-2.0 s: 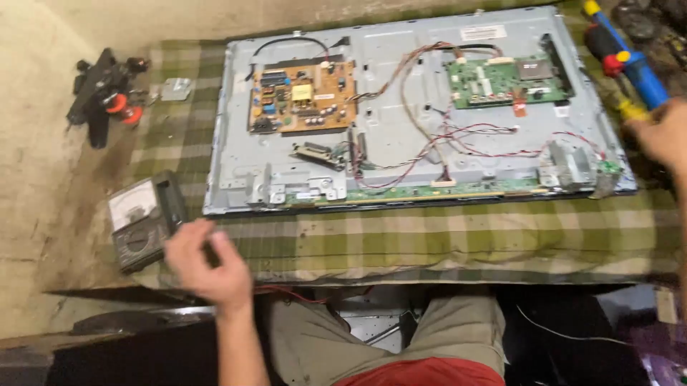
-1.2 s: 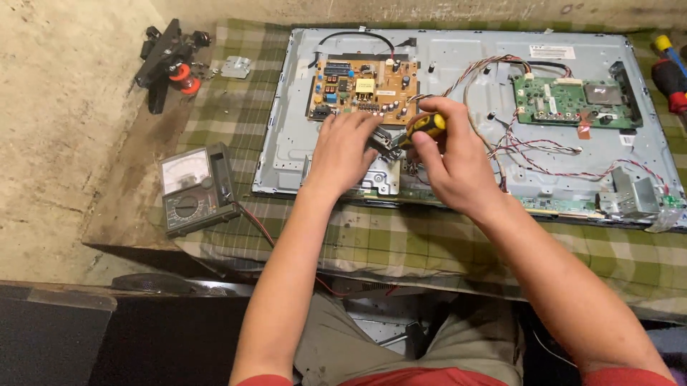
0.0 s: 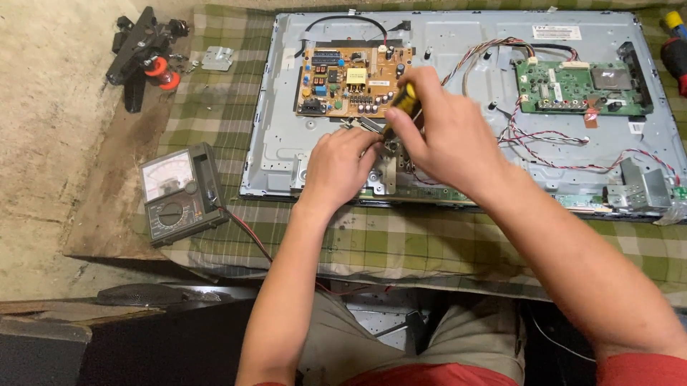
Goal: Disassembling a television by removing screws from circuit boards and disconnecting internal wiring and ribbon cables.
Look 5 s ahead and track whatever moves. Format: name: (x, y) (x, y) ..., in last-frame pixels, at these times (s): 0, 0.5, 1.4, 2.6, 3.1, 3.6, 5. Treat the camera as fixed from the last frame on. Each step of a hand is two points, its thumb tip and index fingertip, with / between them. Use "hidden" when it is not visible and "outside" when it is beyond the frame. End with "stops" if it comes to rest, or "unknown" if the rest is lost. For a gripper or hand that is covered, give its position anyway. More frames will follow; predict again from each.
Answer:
yellow and black screwdriver: (401, 105) hidden hidden hidden (424, 96) (512, 204) (457, 246)
left hand: (377, 146)/(381, 141) (383, 137)/(381, 144) (381, 137)/(373, 141) (375, 157)/(374, 152) (368, 152)/(368, 146) (378, 155)/(376, 152) (388, 150)/(372, 154)
right hand: (391, 110)/(405, 86) (346, 124)/(370, 101) (336, 101)/(365, 66) (363, 117)/(380, 92) (438, 100)/(431, 78) (527, 211)/(542, 202) (475, 252)/(481, 243)

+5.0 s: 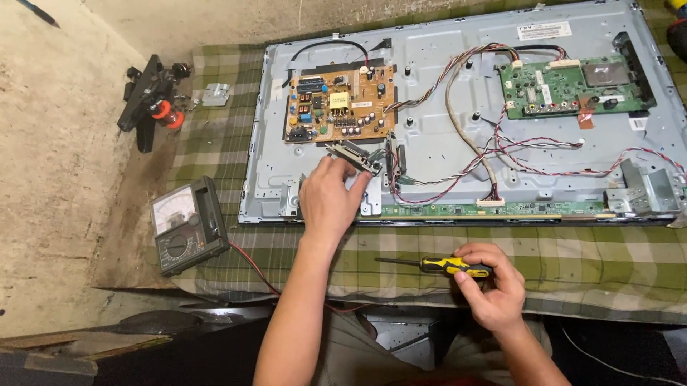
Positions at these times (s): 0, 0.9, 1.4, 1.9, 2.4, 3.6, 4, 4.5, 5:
yellow and black screwdriver: (440, 265) (436, 264) (436, 264) (434, 264) (431, 264) (420, 219) (379, 196) (375, 189) (368, 185)
left hand: (366, 173)/(352, 177) (367, 174)/(351, 172) (366, 173)/(351, 173) (352, 168)/(344, 177) (282, 152)/(281, 148) (196, 143)/(189, 146) (236, 127)/(229, 123) (336, 202)/(355, 194) (335, 204)/(353, 196)
right hand: (459, 270)/(464, 261) (454, 269)/(460, 258) (454, 268)/(459, 259) (453, 269)/(458, 259) (450, 269)/(456, 259) (438, 232)/(448, 219) (392, 195)/(401, 185) (384, 186)/(392, 178) (373, 181)/(376, 174)

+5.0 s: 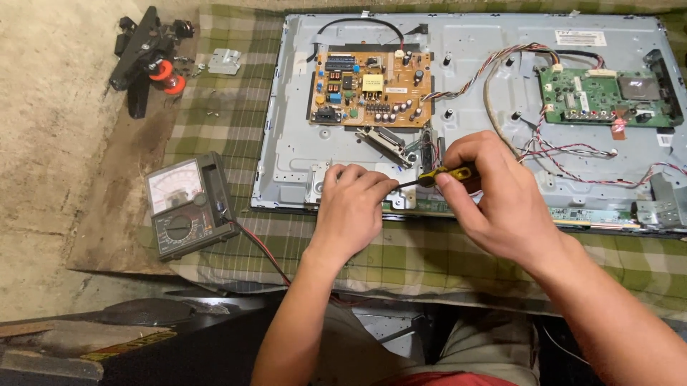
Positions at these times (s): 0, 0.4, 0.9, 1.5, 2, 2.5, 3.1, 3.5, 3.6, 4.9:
left hand: (376, 195)/(395, 188) (373, 195)/(392, 189) (375, 197)/(391, 185) (396, 187)/(394, 190) (417, 184)/(407, 183) (397, 186)/(401, 186) (405, 176)/(400, 181) (401, 182)/(390, 191) (389, 194)/(384, 204) (385, 195)/(379, 204)
right hand: (444, 173)/(451, 165) (438, 173)/(445, 164) (435, 175)/(441, 162) (409, 167)/(398, 153) (393, 136)/(432, 130) (395, 181)/(394, 147) (382, 155)/(409, 139) (383, 162)/(406, 151) (400, 163)/(405, 151) (398, 180)/(403, 156)

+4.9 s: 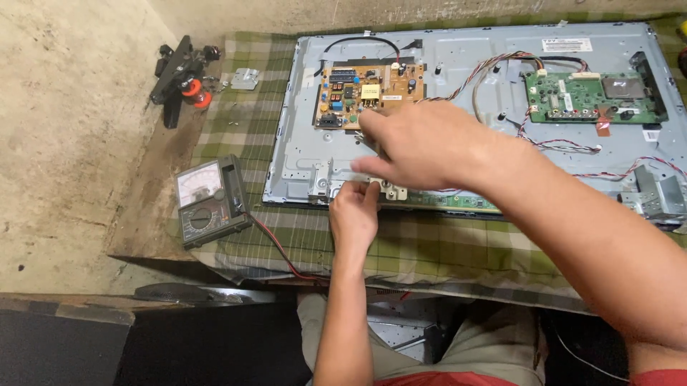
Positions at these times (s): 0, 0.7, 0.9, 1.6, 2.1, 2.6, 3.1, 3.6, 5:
yellow and black screwdriver: hidden (389, 171) (386, 173) (389, 177) (390, 174) (391, 173) (394, 165) (392, 168) (403, 200)
left hand: (376, 185)/(372, 193) (373, 187)/(373, 196) (381, 192)/(369, 193) (395, 193)/(371, 188) (394, 191)/(370, 185) (396, 192)/(370, 186) (380, 193)/(369, 187) (383, 189)/(381, 182) (384, 182)/(380, 183)
right hand: (373, 159)/(380, 141) (389, 147)/(392, 133) (390, 149)/(385, 131) (388, 150)/(387, 134) (387, 153)/(383, 142) (394, 158)/(384, 138) (403, 159)/(388, 144) (404, 152)/(386, 141) (388, 206)/(395, 190)

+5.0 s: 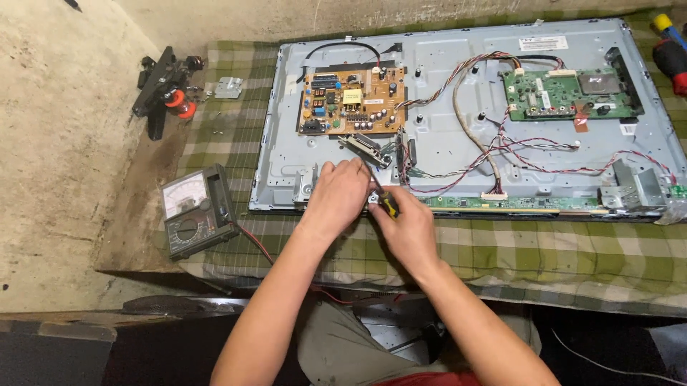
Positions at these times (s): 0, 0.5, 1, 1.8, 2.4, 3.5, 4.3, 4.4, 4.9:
yellow and black screwdriver: (386, 202) (412, 193) (412, 185) (418, 190) (406, 203) (437, 220) (444, 245) (450, 247) (547, 273)
flat silver metal bracket: (371, 193) (380, 189) (377, 185) (384, 189) (378, 193) (222, 80) (230, 83) stops
left hand: (367, 185)/(364, 186) (375, 186)/(368, 189) (371, 177)/(366, 180) (377, 186)/(371, 188) (368, 191)/(360, 187) (212, 86)/(218, 89) (235, 93)/(240, 90) (271, 135)/(263, 124) (448, 191)/(418, 145)
right hand: (371, 208)/(378, 192) (385, 201)/(390, 198) (382, 191)/(387, 189) (391, 195)/(396, 192) (376, 208)/(383, 205) (424, 220)/(425, 206) (436, 251)/(435, 235) (442, 251)/(440, 230) (538, 277)/(537, 256)

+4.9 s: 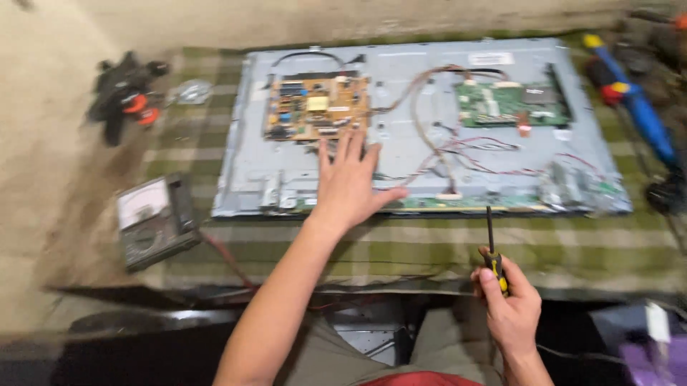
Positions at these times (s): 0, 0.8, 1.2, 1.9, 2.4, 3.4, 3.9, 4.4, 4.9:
yellow and black screwdriver: (494, 265) (661, 148) (655, 158) stops
small rectangular speaker: (368, 157) (368, 157) (368, 157) (368, 157) (368, 157) (448, 170) (470, 124) (454, 137) (448, 137)
twisted speaker wires with white plug: (445, 152) (445, 152) (440, 125) (454, 126) (407, 109) (418, 88) (456, 70) (461, 87) (458, 100)
left hand: (404, 191)/(375, 148) (453, 175)/(436, 143) (441, 136)/(437, 145) (456, 133)/(457, 131) (394, 103)/(397, 99) (428, 25)/(428, 28) (464, 75)/(461, 58) (473, 87)/(470, 73) (473, 95)/(486, 116)
right hand: (487, 268)/(486, 250) (648, 152)/(669, 140) (561, 158)/(564, 142) (500, 158)/(496, 138) (532, 146)/(526, 141) (483, 131)/(482, 129) (516, 85)/(516, 84) (520, 114)/(523, 109) (524, 112)/(526, 106)

